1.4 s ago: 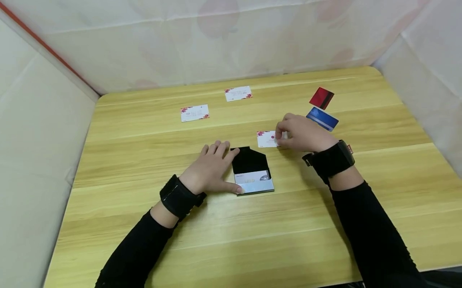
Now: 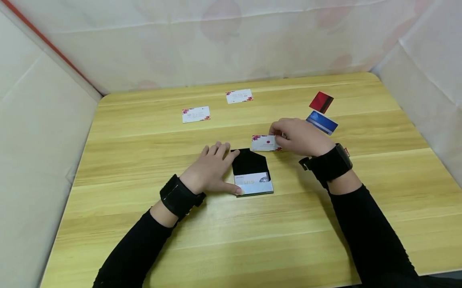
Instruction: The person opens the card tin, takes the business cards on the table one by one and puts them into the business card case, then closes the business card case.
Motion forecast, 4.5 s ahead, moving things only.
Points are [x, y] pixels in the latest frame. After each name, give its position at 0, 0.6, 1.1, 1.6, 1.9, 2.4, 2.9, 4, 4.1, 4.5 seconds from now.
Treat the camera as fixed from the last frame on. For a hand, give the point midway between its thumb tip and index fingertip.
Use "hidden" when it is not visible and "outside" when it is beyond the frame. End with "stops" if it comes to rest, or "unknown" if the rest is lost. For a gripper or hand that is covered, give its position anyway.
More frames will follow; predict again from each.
white business card with red floral corners: [266, 143] [253, 161] [251, 163] [250, 164] [249, 164] [249, 172] [250, 177] stops
right hand: [277, 137] [266, 155] [264, 157] [261, 160] [260, 161] [259, 168] [257, 173] [259, 178] [259, 178] [261, 172]

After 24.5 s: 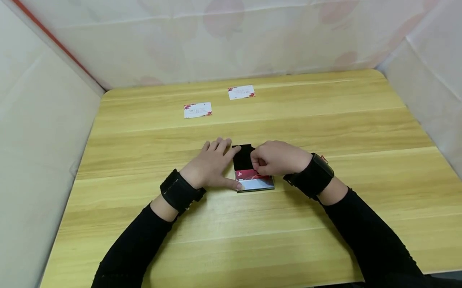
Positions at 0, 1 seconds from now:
right hand: [263, 171] [254, 165]

